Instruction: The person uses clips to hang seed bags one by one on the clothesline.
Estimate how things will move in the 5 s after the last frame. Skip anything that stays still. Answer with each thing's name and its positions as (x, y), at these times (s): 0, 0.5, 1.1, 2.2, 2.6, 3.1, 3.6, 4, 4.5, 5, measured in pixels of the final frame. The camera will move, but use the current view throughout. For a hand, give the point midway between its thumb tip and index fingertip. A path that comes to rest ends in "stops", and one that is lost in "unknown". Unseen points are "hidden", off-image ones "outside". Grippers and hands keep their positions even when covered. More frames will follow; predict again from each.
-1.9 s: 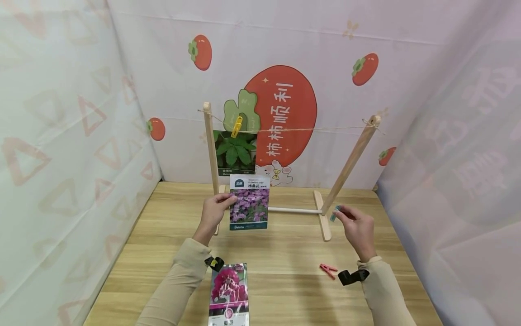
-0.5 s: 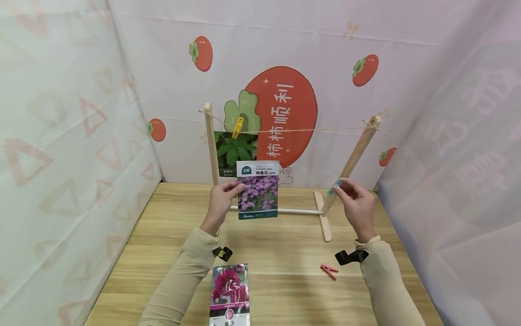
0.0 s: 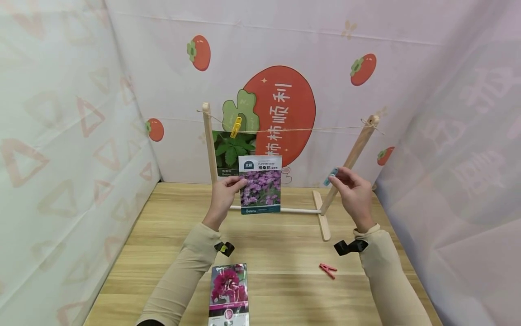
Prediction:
seed packet with small purple flowers: (260, 185) (264, 179) (269, 175) (277, 171) (279, 168) (279, 166) (280, 163) (280, 161) (280, 163) (279, 166)
light blue clothespin: (331, 177) (329, 164) (324, 149) (297, 130) (289, 119) (282, 122) (280, 127) (282, 130) (283, 132) (283, 136)
left hand: (246, 180) (249, 173) (255, 170) (262, 165) (264, 164) stops
right hand: (334, 173) (333, 159) (327, 143) (299, 121) (290, 109) (281, 113) (280, 119) (281, 120) (282, 123) (285, 127)

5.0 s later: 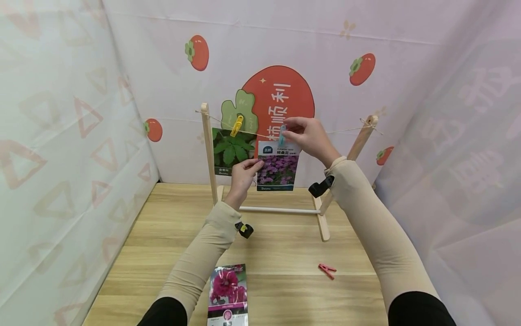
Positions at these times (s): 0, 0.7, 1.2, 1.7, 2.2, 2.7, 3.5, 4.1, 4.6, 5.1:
left hand: (263, 160) (257, 162) (257, 169) (262, 179) (261, 186) (257, 196) (243, 220) (238, 240) (235, 254) (231, 267)
right hand: (284, 127) (298, 134) (313, 148) (314, 164) (312, 177) (311, 195) (317, 223) (321, 248) (326, 264) (329, 275)

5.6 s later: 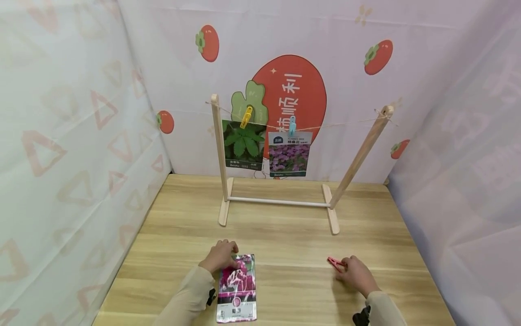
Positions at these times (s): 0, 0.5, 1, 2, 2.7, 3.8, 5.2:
seed packet with large magenta flowers: (237, 288) (238, 288) (240, 288) (241, 286) (243, 281) (243, 266) (237, 249)
red clothespin: (335, 264) (336, 263) (335, 264) (336, 263) (335, 263) (335, 257) (333, 242)
left hand: (238, 262) (237, 264) (234, 264) (234, 263) (235, 260) (234, 246) (232, 231)
right hand: (340, 273) (340, 273) (340, 273) (340, 272) (342, 269) (341, 260) (337, 241)

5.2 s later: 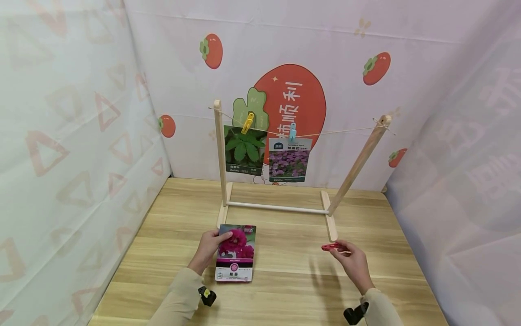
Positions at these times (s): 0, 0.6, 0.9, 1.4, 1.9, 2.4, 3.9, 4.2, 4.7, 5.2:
seed packet with large magenta flowers: (236, 253) (236, 247) (237, 244) (240, 235) (243, 228) (248, 221) (268, 204) (274, 200) (290, 195) (305, 194)
red clothespin: (331, 247) (333, 239) (334, 236) (334, 228) (335, 221) (337, 211) (343, 188) (346, 181) (347, 166) (349, 154)
left hand: (231, 235) (231, 229) (232, 226) (235, 218) (237, 209) (242, 203) (262, 185) (268, 181) (284, 176) (299, 174)
right hand: (335, 247) (337, 238) (337, 234) (337, 227) (339, 222) (343, 212) (351, 187) (353, 180) (355, 164) (356, 151)

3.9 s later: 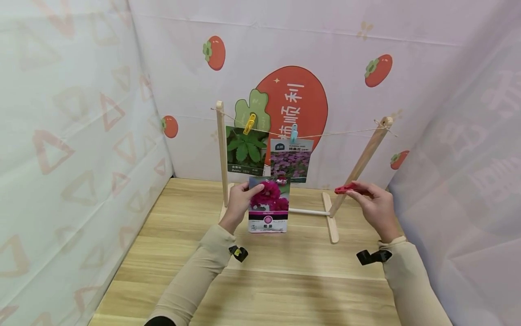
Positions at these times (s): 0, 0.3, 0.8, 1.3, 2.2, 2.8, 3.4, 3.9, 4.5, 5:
seed packet with large magenta flowers: (269, 205) (276, 201) (291, 195) (306, 194) (326, 187) (336, 175) (338, 167) (338, 166) (335, 162) (334, 162)
red clothespin: (344, 189) (347, 182) (348, 167) (350, 155) (344, 132) (344, 128) (343, 133) stops
left hand: (263, 185) (269, 181) (285, 176) (301, 174) (322, 166) (329, 152) (332, 146) (332, 145) (322, 156) (316, 164)
right hand: (352, 188) (354, 181) (356, 165) (357, 152) (350, 127) (347, 121) (345, 125) (343, 129) (345, 129) (353, 131)

